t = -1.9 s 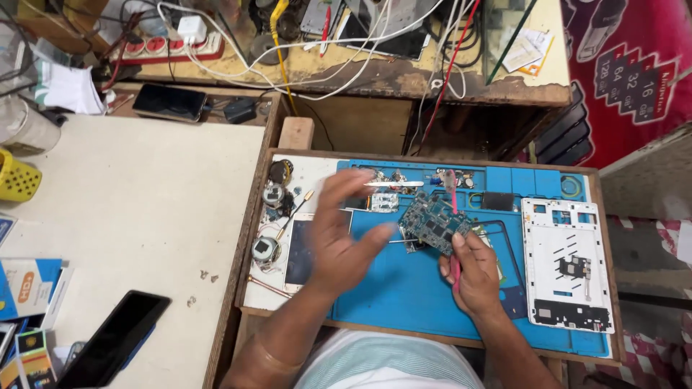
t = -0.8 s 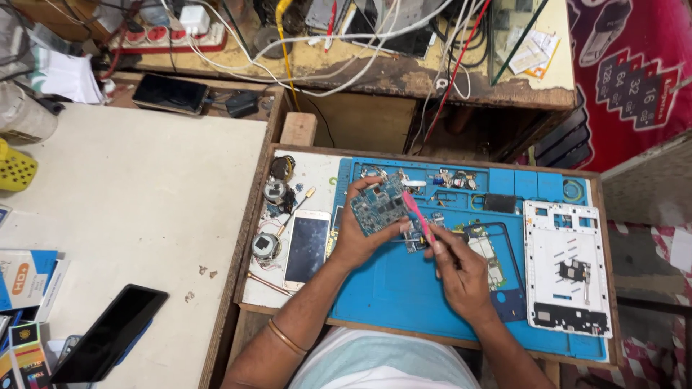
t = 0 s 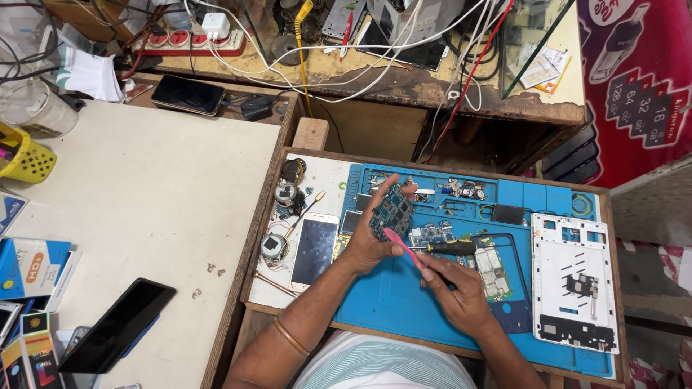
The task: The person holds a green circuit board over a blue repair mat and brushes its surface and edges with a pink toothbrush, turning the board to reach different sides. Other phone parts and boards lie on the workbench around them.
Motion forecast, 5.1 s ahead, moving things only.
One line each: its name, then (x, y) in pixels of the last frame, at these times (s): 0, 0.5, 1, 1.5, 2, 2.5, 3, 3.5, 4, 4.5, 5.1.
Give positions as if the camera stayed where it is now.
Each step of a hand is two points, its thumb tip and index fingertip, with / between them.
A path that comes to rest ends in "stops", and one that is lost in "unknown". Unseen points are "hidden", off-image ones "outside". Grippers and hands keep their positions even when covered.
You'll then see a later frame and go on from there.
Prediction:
green circuit board: (393, 214) (393, 217) (385, 216) (382, 210) (373, 205) (395, 219) (393, 220) (396, 210) (399, 217) (396, 211) (406, 226)
pink toothbrush: (411, 254) (409, 256) (426, 236) (430, 236) (429, 237) (423, 240) (420, 241) (418, 250) (424, 241) (419, 254) (425, 242)
left hand: (402, 254)/(391, 173) (390, 254)/(406, 179) (347, 220)/(401, 179) (351, 187)/(407, 187) (337, 182)/(396, 181) (368, 190)/(422, 201) (365, 189)/(421, 199) (397, 242)/(404, 178) (404, 257)/(405, 180) (406, 255)/(396, 173) (406, 268)/(413, 186)
right hand: (425, 275)/(419, 253) (423, 277)/(416, 255) (434, 260)/(432, 237) (443, 253)/(438, 235) (444, 255)/(441, 238) (438, 257)/(435, 240) (436, 259)/(432, 241) (430, 265)/(426, 247) (435, 260)/(431, 242) (430, 269)/(426, 252) (436, 261)/(433, 242)

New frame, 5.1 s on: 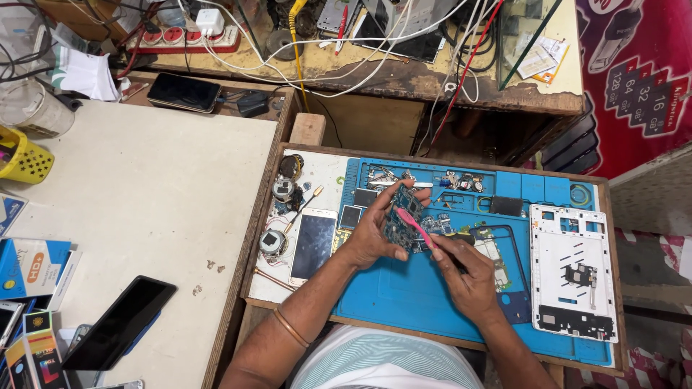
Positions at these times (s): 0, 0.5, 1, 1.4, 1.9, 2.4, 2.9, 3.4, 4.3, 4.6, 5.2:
green circuit board: (404, 219) (394, 210) (374, 202) (386, 209) (417, 234) (437, 232) (449, 224) (445, 226) (440, 227) (439, 228) (437, 232)
pink toothbrush: (424, 234) (436, 232) (444, 226) (448, 226) (465, 227) (483, 228) (497, 231) (491, 231) (487, 231) stops
left hand: (405, 261)/(411, 179) (367, 224)/(410, 182) (327, 191)/(406, 181) (348, 200)/(414, 187) (384, 222)/(436, 223) (409, 221)/(415, 215) (414, 226)/(416, 210) (414, 224)/(414, 210) (413, 225)/(420, 203) (412, 227)/(417, 198) (417, 233)/(422, 202)
right hand: (435, 254)/(432, 235) (442, 251)/(441, 230) (445, 250)/(445, 229) (442, 250)/(446, 228) (446, 251)/(454, 230) (454, 245)/(458, 237) (466, 237)/(476, 235) (460, 242)/(471, 235) (456, 244)/(465, 237) (454, 245)/(462, 239) (451, 247)/(459, 241)

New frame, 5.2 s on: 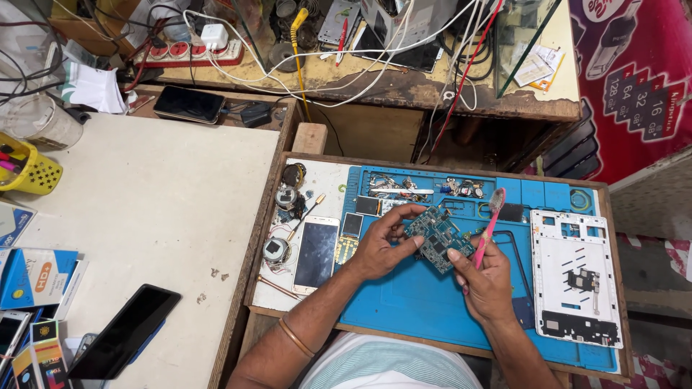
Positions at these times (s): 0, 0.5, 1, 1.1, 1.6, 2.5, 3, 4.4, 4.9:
left hand: (419, 240)/(423, 209) (415, 228)/(421, 211) (414, 227)/(412, 217) (413, 228)/(412, 218) (414, 227)/(419, 212) (412, 227)/(419, 211) (414, 229)/(420, 211) (437, 274)/(417, 203) (439, 278)/(413, 208)

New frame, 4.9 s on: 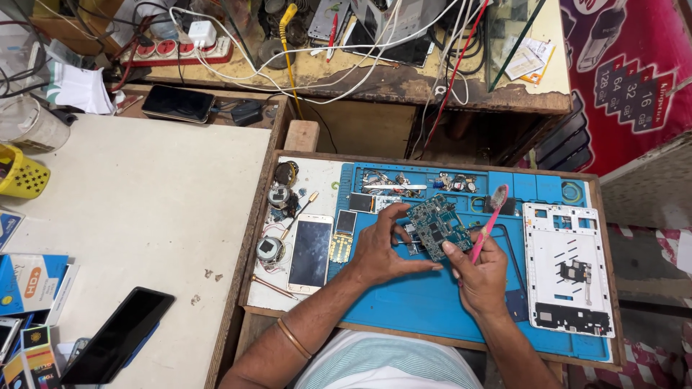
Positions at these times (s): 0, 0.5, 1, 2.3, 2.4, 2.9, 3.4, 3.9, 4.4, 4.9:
green circuit board: (439, 227) (438, 226) (434, 229) (431, 234) (430, 234) (439, 235) (431, 245) (402, 211) stops
pink toothbrush: (484, 232) (483, 233) (483, 234) (478, 234) (478, 234) (497, 231) (487, 237) (452, 220) (409, 242) (431, 231)
left hand: (434, 273)/(406, 204) (432, 272)/(406, 202) (433, 276)/(409, 203) (434, 278)/(412, 203) (434, 278)/(412, 204) (429, 266)/(412, 211) (431, 279)/(425, 203) (413, 232)/(391, 190) stops
right hand: (450, 246)/(462, 239) (451, 247)/(462, 238) (450, 248)/(460, 238) (450, 248)/(453, 239) (450, 248)/(453, 239) (461, 241)/(469, 223) (452, 251)/(462, 226) (457, 238)/(455, 218) (427, 260)/(422, 239) (438, 249)/(437, 227)

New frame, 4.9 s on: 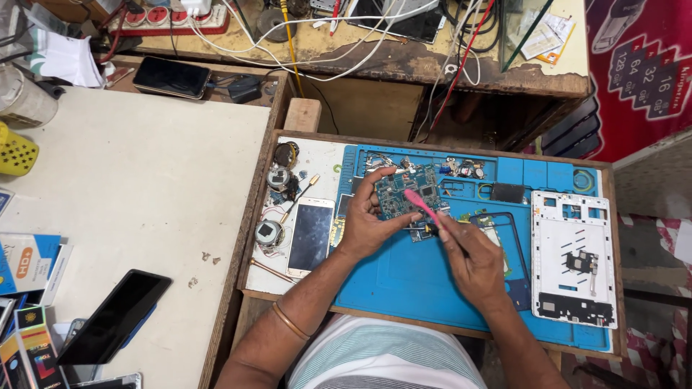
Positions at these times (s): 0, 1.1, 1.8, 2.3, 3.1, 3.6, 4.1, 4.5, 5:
green circuit board: (408, 193) (370, 191) (384, 190) (406, 211) (428, 219) (435, 217) (432, 220) (432, 222) (438, 211)
pink toothbrush: (435, 217) (434, 215) (422, 227) (421, 234) (476, 211) (485, 209) (482, 210) (480, 211) (482, 216)
left hand: (416, 218)/(397, 170) (334, 180)/(383, 165) (382, 212)/(384, 165) (413, 242)/(408, 184) (428, 253)/(427, 191) (430, 248)/(425, 189) (431, 252)/(422, 195) (431, 253)/(423, 197) (413, 211)/(410, 186)
right hand: (441, 235)/(442, 213) (441, 233)/(441, 212) (435, 244)/(432, 223) (435, 252)/(429, 230) (453, 233)/(456, 211) (462, 230)/(466, 210) (461, 230)/(462, 210) (461, 230)/(462, 215) (452, 237)/(461, 216)

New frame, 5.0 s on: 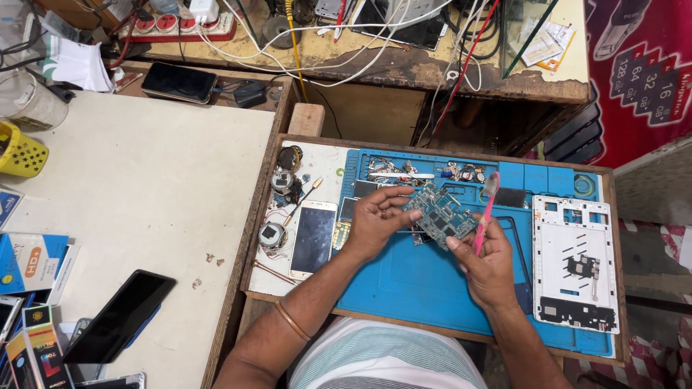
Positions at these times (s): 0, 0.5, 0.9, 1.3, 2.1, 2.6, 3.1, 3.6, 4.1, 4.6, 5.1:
right hand: (453, 242)/(463, 220) (448, 243)/(445, 240) (453, 240)/(454, 237) (452, 240)/(451, 237) (452, 240)/(450, 236) (450, 240)/(446, 236) (449, 242)/(449, 242) (449, 244)/(448, 242) (455, 238)/(455, 237) (455, 238)/(458, 237) (460, 236)/(462, 237)

